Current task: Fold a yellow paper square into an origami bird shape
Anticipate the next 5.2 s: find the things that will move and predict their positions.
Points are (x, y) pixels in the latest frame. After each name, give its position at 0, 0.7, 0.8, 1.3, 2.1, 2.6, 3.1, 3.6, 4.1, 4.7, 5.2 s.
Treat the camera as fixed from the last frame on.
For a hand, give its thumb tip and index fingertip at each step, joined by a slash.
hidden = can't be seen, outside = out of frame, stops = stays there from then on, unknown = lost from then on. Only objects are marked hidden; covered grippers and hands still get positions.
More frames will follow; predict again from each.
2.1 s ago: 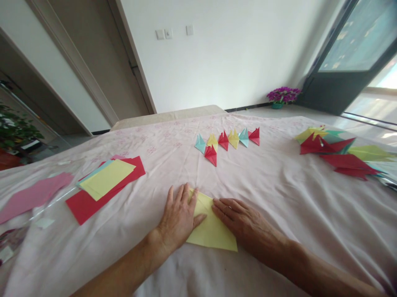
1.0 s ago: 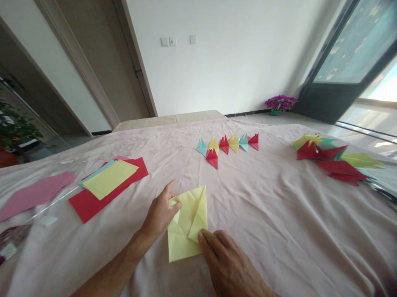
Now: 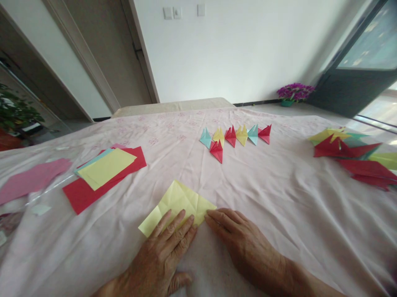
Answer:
creased yellow origami paper: (177, 213) (179, 213) (183, 201) (189, 200) (195, 197) (197, 199) (198, 200) (197, 200) (199, 197) (191, 201) (181, 200)
left hand: (189, 277)/(201, 233) (177, 192)/(177, 174) (181, 180)/(184, 171) (207, 195)/(214, 180) (195, 184)/(194, 190) (195, 193)/(200, 193) (197, 196)/(202, 194) (195, 196)/(203, 194) (194, 196)/(205, 194) (189, 193)/(195, 191) (176, 191)/(185, 185)
right hand: (218, 237)/(201, 224) (222, 227)/(207, 217) (222, 222)/(207, 214) (218, 211)/(209, 203) (217, 214)/(210, 203) (218, 214)/(210, 202) (220, 213)/(211, 201) (222, 212)/(211, 202) (224, 209)/(213, 205) (219, 208)/(209, 198) (224, 206)/(210, 197)

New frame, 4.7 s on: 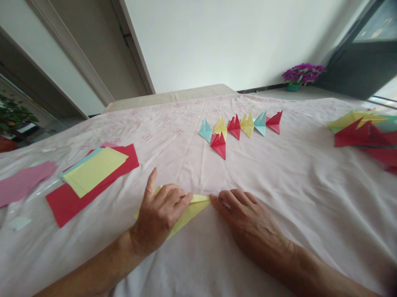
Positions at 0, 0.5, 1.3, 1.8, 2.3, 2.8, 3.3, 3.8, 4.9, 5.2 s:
creased yellow origami paper: (189, 211) (178, 210) (174, 212) (188, 203) (192, 206) (191, 214) (186, 211) (180, 214) (152, 196) (157, 191)
left hand: (186, 200)/(194, 196) (172, 196)/(182, 188) (164, 202)/(176, 198) (194, 210)/(178, 201) (179, 199)/(179, 200) (185, 212)/(204, 200) (182, 229)/(188, 199) (178, 234)/(180, 199) (132, 191)/(135, 205) (128, 192)/(134, 205)
right hand: (224, 214)/(212, 202) (230, 212)/(213, 202) (233, 212)/(212, 203) (232, 212)/(213, 203) (231, 212)/(213, 203) (232, 213)/(213, 203) (235, 213)/(213, 201) (203, 229)/(198, 200) (164, 217)/(177, 174) (183, 191)/(184, 169)

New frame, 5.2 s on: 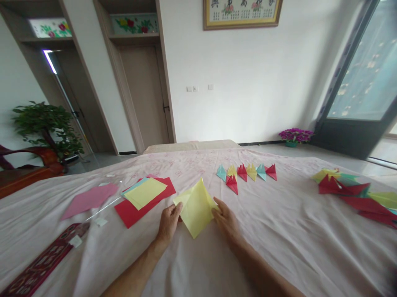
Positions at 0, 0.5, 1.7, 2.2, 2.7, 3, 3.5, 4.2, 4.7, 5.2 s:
creased yellow origami paper: (196, 207) (200, 207) (196, 222) (200, 228) (195, 216) (196, 216) (199, 220) (202, 223) (200, 219) (200, 219)
left hand: (183, 203)/(181, 215) (183, 202)/(182, 215) (179, 224)/(192, 217) (188, 242)/(197, 232) (183, 220)/(179, 230) (183, 220)/(184, 214) (187, 230)/(191, 213) (195, 233)/(197, 232) (186, 223)/(190, 209) (185, 225)/(189, 211)
right hand: (213, 208)/(211, 196) (217, 206)/(212, 204) (213, 220)/(200, 210) (216, 231)/(208, 227) (212, 215)/(207, 210) (215, 214)/(207, 202) (212, 215)/(205, 207) (216, 226)/(210, 224) (214, 217)/(206, 207) (216, 218)/(208, 206)

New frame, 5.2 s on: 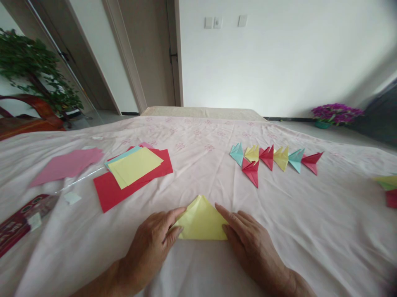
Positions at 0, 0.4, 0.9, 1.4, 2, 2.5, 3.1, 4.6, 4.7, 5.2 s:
creased yellow origami paper: (202, 223) (200, 222) (200, 222) (199, 221) (198, 222) (197, 223) (200, 227) (208, 222) (213, 223) (218, 217)
left hand: (179, 226)/(186, 208) (176, 226)/(190, 207) (176, 225)/(190, 214) (176, 225)/(188, 216) (186, 249)/(200, 239) (181, 262)/(197, 248) (145, 251)/(165, 243) (181, 215)/(187, 195) (198, 231)/(209, 209) (210, 235)/(217, 214)
right hand: (226, 225)/(216, 206) (223, 227)/(210, 211) (220, 223)/(210, 211) (221, 222)/(210, 210) (220, 226)/(210, 213) (216, 257)/(212, 251) (263, 245)/(246, 237) (235, 214)/(233, 198) (237, 212)/(234, 197) (237, 210)/(233, 196)

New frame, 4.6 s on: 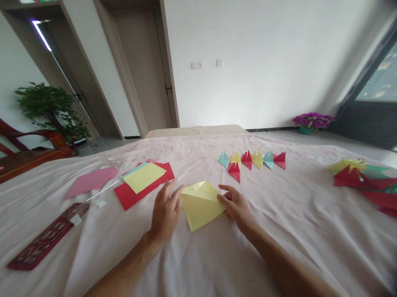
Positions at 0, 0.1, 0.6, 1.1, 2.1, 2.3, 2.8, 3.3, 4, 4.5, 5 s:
creased yellow origami paper: (201, 205) (205, 205) (208, 201) (203, 204) (201, 196) (202, 199) (199, 204) (200, 209) (202, 220) (215, 197) (216, 202)
left hand: (182, 201)/(185, 186) (194, 210)/(200, 194) (203, 212)/(206, 198) (182, 194)/(180, 182) unknown
right hand: (219, 197)/(218, 189) (220, 196)/(220, 188) (220, 194)/(218, 188) (228, 193)/(219, 192) (220, 204)/(220, 201) (218, 206)/(216, 205) (217, 207)/(213, 207) (218, 209)/(214, 209) (214, 208)/(210, 201) (228, 190)/(227, 195) (224, 192)/(226, 197)

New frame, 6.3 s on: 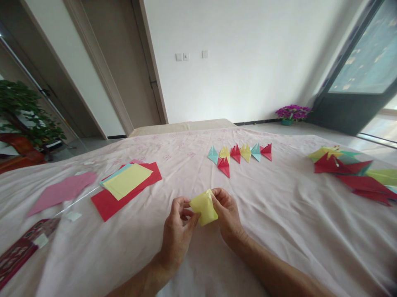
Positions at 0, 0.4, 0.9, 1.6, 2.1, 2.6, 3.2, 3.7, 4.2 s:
creased yellow origami paper: (204, 208) (207, 205) (204, 204) (201, 205) (199, 212) (199, 216) (197, 218) (198, 213) (199, 209)
left hand: (199, 212)/(190, 201) (205, 223)/(201, 213) (201, 214)/(198, 208) (192, 214)/(191, 195) (193, 209)/(194, 204) (195, 206)/(194, 208) (194, 204)/(194, 205) (188, 206)/(191, 202) (192, 207)/(194, 202)
right hand: (210, 194)/(211, 198) (213, 189)/(214, 196) (211, 192)/(211, 198) (208, 198)/(210, 201) (204, 202)/(207, 204) (200, 206)/(202, 208) (199, 207)/(200, 209) (202, 203)/(204, 204) (204, 196)/(205, 201)

